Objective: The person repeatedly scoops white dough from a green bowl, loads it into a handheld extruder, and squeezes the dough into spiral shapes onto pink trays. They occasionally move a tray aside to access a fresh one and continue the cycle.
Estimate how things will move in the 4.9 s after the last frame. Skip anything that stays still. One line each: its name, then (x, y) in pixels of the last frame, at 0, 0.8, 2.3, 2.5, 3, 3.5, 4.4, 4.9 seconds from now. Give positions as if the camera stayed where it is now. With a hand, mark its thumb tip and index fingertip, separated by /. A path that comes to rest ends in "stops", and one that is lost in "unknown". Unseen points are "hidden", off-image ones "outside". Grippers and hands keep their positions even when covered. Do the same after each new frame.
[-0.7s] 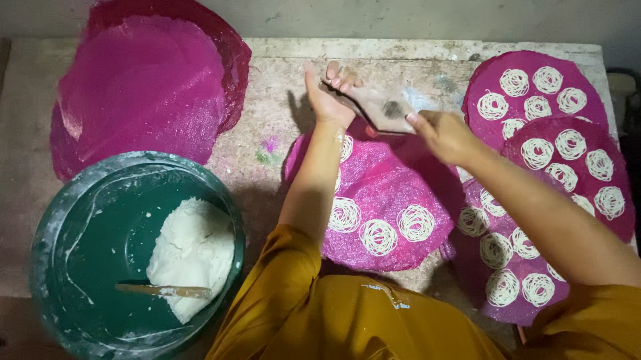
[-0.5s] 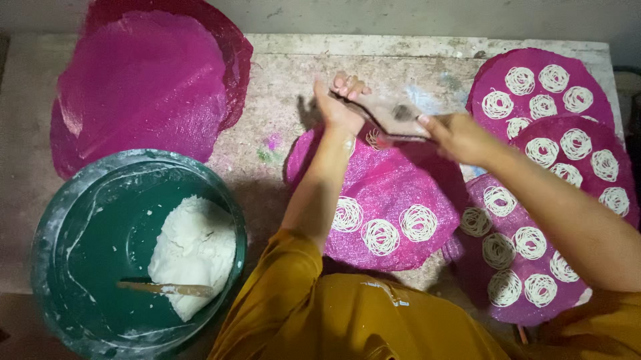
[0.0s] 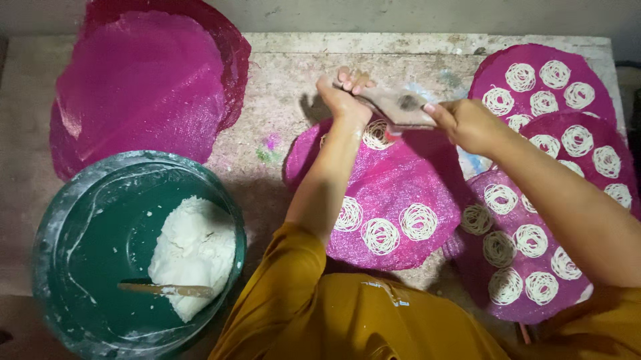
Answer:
wooden handheld dough extruder: (395, 107) (421, 86) (214, 138) (151, 294) outside (147, 257) (112, 267) (116, 262)
left hand: (321, 69)/(340, 81) (372, 93)/(380, 101) (89, 339)/(21, 318) (198, 291)/(171, 259) (168, 357)/(175, 329) (140, 289)/(160, 264) (139, 265)/(113, 261) (146, 257)/(127, 253)
right hand: (427, 108)/(438, 130) (453, 99)/(448, 127) (266, 174)/(268, 160) (218, 295)/(205, 248) (186, 347)/(206, 322) (198, 175)/(173, 177) (209, 220)/(215, 211) (193, 217)/(190, 215)

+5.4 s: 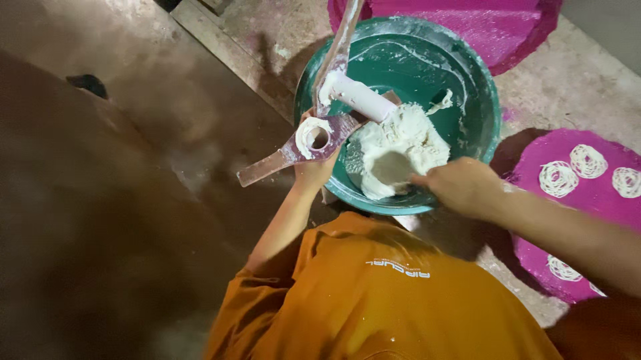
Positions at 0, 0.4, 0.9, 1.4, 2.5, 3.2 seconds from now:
wooden handheld dough extruder: (322, 122) (362, 135) (354, 114) (326, 86) (344, 123) (407, 136)
wooden spatula: (403, 176) (445, 154) (420, 143) (396, 151) (413, 145) hidden
scoop of white dough: hidden (392, 143) (356, 123) (336, 97) (344, 134) hidden
left hand: (343, 137)/(333, 120) (379, 146)/(370, 112) (365, 136)/(360, 112) (351, 112)/(337, 73) (359, 142)/(353, 99) (375, 187)/(384, 167)
right hand: (439, 188)/(418, 181) (472, 162)/(455, 158) (456, 163)/(449, 155) (413, 164)/(403, 137) (457, 161)/(455, 158) (460, 155)/(499, 59)

